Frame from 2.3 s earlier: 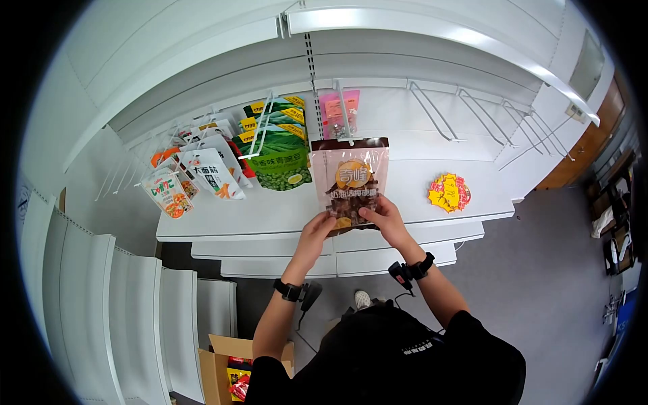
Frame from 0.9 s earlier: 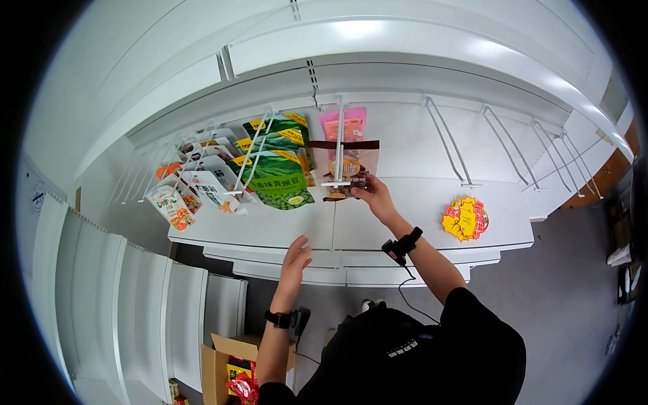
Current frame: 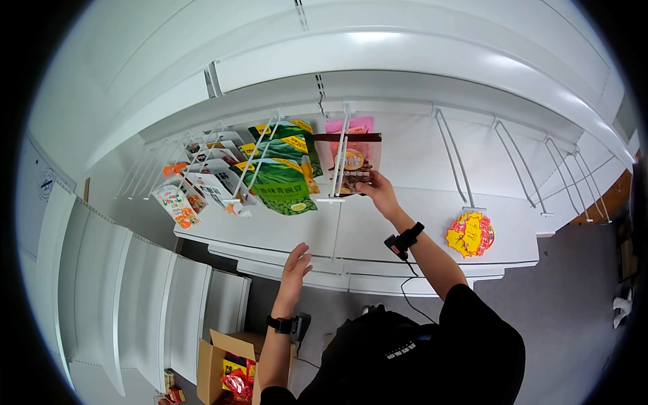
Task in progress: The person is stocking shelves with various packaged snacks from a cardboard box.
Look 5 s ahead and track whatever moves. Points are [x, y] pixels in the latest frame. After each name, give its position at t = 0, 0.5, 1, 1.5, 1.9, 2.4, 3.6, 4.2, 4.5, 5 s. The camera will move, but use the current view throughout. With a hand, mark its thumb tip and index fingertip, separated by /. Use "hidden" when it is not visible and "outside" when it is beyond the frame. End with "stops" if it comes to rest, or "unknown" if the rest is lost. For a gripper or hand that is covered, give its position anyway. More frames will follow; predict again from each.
left hand: [305, 257]/[305, 245] [308, 261]/[307, 250] [303, 279]/[303, 269] [278, 331]/[281, 319] [262, 391]/[263, 381] outside outside outside [228, 399]/[232, 398] [234, 383]/[239, 386]
right hand: [359, 183]/[359, 173] [361, 188]/[364, 176] [367, 210]/[373, 203] [366, 253]/[365, 247] [342, 305]/[341, 298] [291, 355]/[292, 350] [236, 353]/[240, 355] [234, 353]/[239, 355] [234, 355]/[238, 357] [247, 366]/[250, 367]

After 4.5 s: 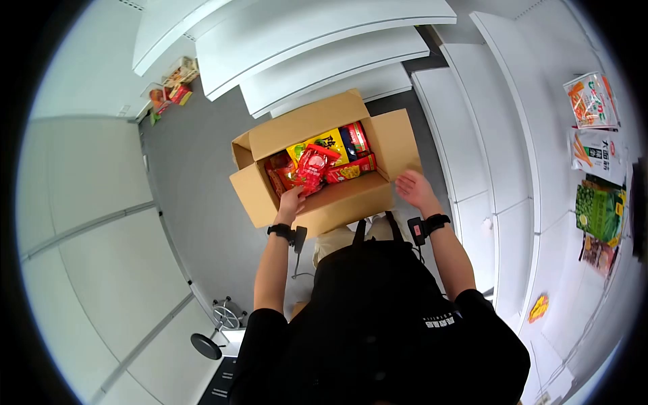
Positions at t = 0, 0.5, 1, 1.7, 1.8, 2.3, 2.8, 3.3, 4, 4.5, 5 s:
red strawberry candy bag: [314, 167] [312, 165] [319, 164] [310, 164] [310, 162] [345, 177] [394, 192] [445, 221] [523, 290] [529, 305] [540, 310]
left hand: [299, 186]/[302, 187] [309, 163]/[304, 169] [315, 161]/[314, 162] [302, 163]/[306, 162] [301, 163]/[306, 163] [316, 166]/[326, 169] [349, 175]/[364, 178] [407, 204]/[421, 194] [498, 292]/[502, 283] [511, 305]/[514, 298] [528, 304]/[530, 300]
right hand: [408, 171]/[402, 173] [416, 202]/[410, 202] [426, 218]/[420, 217] [403, 209]/[397, 207] [397, 207]/[391, 205] [372, 198]/[380, 183] [388, 216]/[398, 195] [432, 251]/[438, 235] [499, 310]/[505, 299] [507, 321]/[513, 310] [530, 322]/[534, 313]

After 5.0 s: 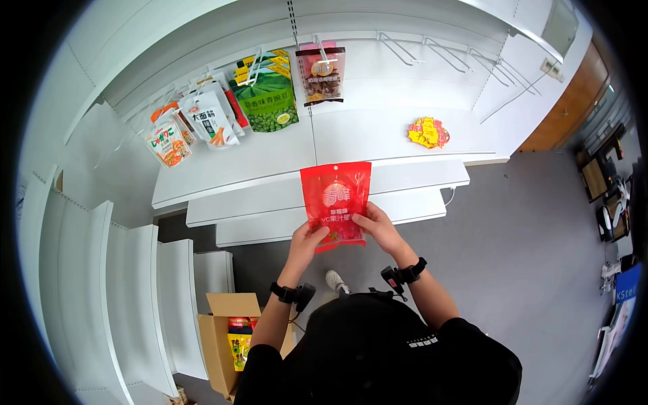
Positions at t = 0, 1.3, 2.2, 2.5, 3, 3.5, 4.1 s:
red strawberry candy bag: [336, 205] [332, 95] [328, 81] [326, 76] stops
left hand: [326, 229]/[328, 221] [324, 126]/[323, 120] [312, 131]/[306, 124] [310, 135]/[304, 128] [307, 141]/[302, 136] [310, 148]/[304, 145] [313, 159]/[309, 155]
right hand: [355, 216]/[351, 207] [347, 100]/[343, 97] [340, 88]/[337, 84] [337, 81]/[334, 79] [334, 79]/[330, 76] [336, 81]/[332, 80] [344, 94]/[342, 94]

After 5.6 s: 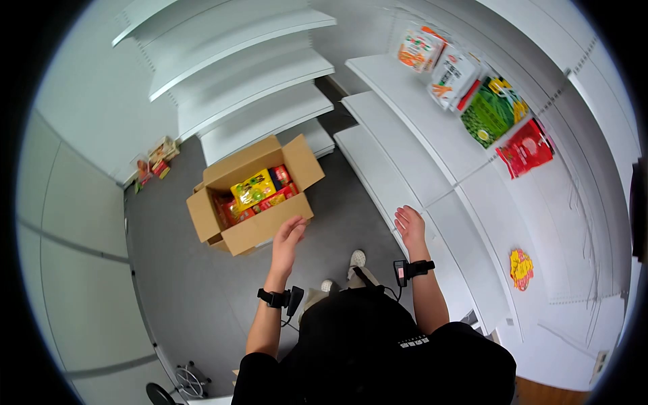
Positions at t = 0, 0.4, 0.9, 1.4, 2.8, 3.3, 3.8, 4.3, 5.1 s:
small pink candy pouch: hidden hidden hidden hidden hidden [249, 211] [242, 201] [239, 186] [241, 165]
left hand: [300, 227]/[301, 218] [244, 254]/[243, 245] [215, 235]/[218, 230] [209, 221]/[215, 222] [255, 225]/[253, 229] [251, 212]/[250, 219] [240, 209]/[239, 216] [223, 187]/[227, 190] [229, 153]/[237, 150]
right hand: [407, 208]/[404, 207] [341, 199]/[340, 199] [295, 189]/[294, 192] [278, 191]/[279, 196] [275, 212]/[276, 217] [275, 211]/[276, 216] [264, 201]/[262, 204] [249, 192]/[256, 187] [250, 175]/[252, 176]

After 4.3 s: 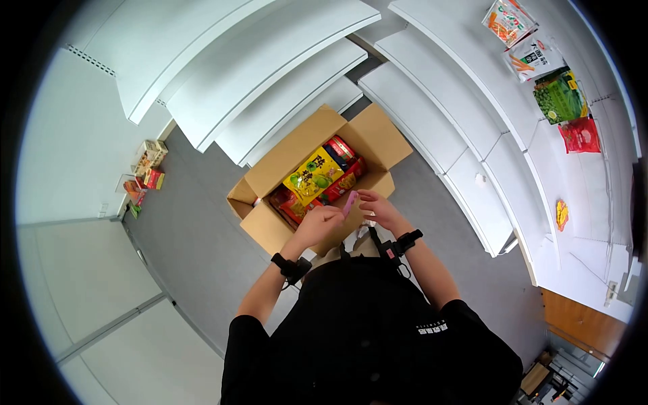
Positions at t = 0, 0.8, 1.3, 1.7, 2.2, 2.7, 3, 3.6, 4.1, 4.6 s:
small pink candy pouch: [350, 204] [366, 184] [412, 168] [444, 176] [494, 191] [519, 204] [530, 203] [554, 183] [559, 171] [579, 162]
left hand: [342, 218]/[343, 219] [347, 173]/[352, 163] [398, 188]/[401, 184] [430, 190]/[431, 187] [479, 200]/[479, 199] [507, 203]/[507, 202] [519, 198]/[518, 196] [545, 176]/[543, 176] [551, 164]/[549, 164] [568, 156]/[565, 154]
right hand: [361, 205]/[358, 192] [382, 195]/[378, 192] [426, 188]/[420, 183] [452, 196]/[448, 190] [496, 208]/[494, 202] [518, 219]/[517, 213] [530, 217]/[528, 213] [554, 194]/[552, 191] [558, 182]/[556, 179] [580, 174]/[579, 170]

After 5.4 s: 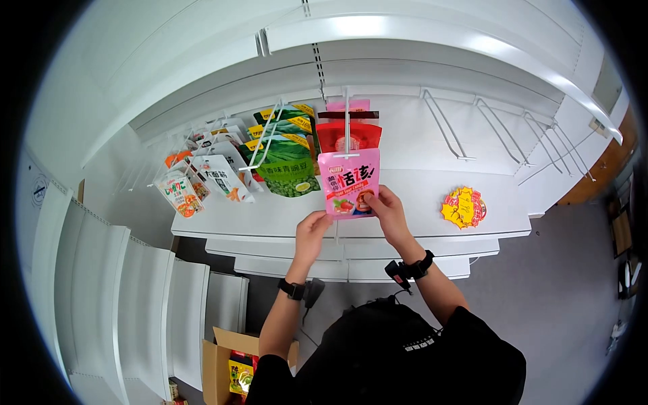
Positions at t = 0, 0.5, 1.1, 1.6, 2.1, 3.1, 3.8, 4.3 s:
small pink candy pouch: [349, 184] [350, 173] [349, 152] stops
left hand: [329, 218]/[332, 216] [325, 217]/[323, 208] [310, 226]/[302, 217] [310, 232]/[302, 223] [312, 248]/[306, 241] [261, 362]/[257, 355] outside outside
right hand: [368, 195]/[363, 191] [367, 183]/[362, 181] [364, 161]/[359, 159] [364, 161]/[360, 160] [376, 187]/[375, 182] [300, 298]/[298, 293] [248, 358]/[249, 354] [236, 361]/[239, 361]

